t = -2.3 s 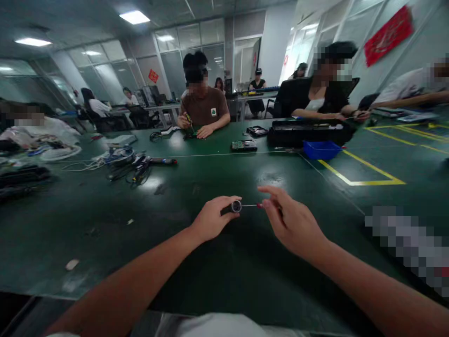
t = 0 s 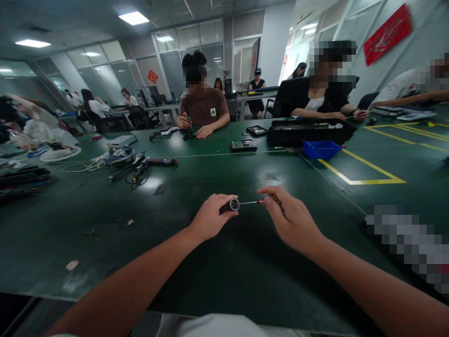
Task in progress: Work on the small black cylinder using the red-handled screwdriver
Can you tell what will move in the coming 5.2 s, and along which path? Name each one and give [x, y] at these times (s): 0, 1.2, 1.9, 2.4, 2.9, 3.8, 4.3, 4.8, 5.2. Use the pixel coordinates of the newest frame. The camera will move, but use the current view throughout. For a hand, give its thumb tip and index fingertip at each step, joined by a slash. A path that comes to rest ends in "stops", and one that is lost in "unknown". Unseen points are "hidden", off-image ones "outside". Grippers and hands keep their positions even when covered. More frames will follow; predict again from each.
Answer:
red-handled screwdriver: [260, 201] [256, 194] [255, 199] [262, 188] [257, 194] [257, 199] stops
right hand: [265, 198]/[257, 193] [253, 191]/[254, 192] [257, 192]/[255, 195] [266, 177]/[264, 183] [256, 194]/[256, 191] [258, 199]/[255, 196] [252, 204]/[249, 202] [252, 202]/[249, 199] [253, 198]/[251, 196]

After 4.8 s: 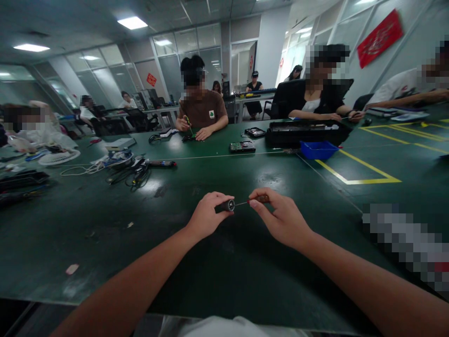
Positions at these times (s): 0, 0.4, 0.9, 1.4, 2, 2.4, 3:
small black cylinder with silver rim: [227, 206] [226, 206] [226, 205] [227, 206] [226, 205] [217, 194] hidden
left hand: [232, 212]/[235, 198] [231, 212]/[235, 198] [231, 212]/[234, 198] [232, 213]/[234, 199] [231, 213]/[234, 198] [224, 197]/[222, 185] [228, 214]/[232, 206]

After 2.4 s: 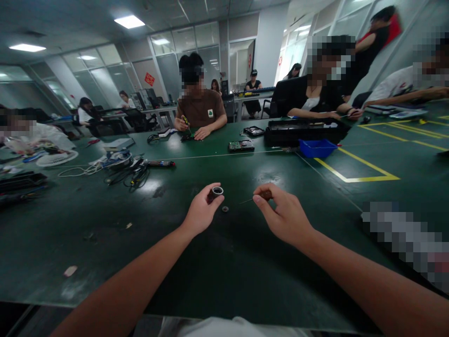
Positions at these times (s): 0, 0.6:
left hand: [222, 196]/[221, 184] [227, 213]/[231, 205]

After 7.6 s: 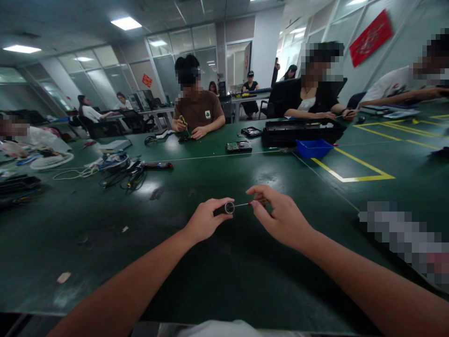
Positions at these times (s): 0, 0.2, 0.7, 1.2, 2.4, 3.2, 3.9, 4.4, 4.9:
right hand: [253, 202]/[246, 194] [253, 197]/[246, 196] [253, 197]/[246, 198] [252, 201]/[244, 194] [257, 197]/[254, 196] [260, 189]/[255, 194] [250, 204]/[247, 200] [255, 199]/[253, 199] [252, 202]/[249, 200]

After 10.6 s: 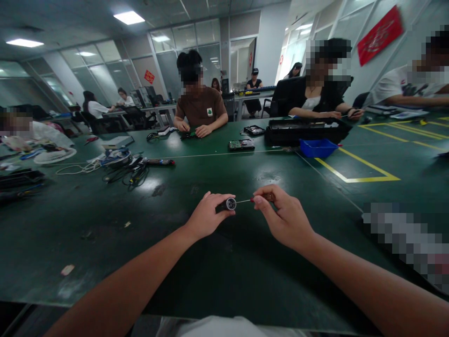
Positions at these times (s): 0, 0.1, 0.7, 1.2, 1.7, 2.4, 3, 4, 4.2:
red-handled screwdriver: [255, 199] [254, 201] [253, 202] [254, 195] [258, 193] [257, 198] [261, 191] [259, 194] [256, 196]
right hand: [257, 198]/[255, 198] [256, 198]/[254, 199] [255, 199]/[248, 188] [257, 190]/[254, 191] [261, 185]/[258, 189] [261, 187]/[256, 196] [267, 180]/[261, 186] [264, 189]/[260, 191] [260, 190]/[256, 192]

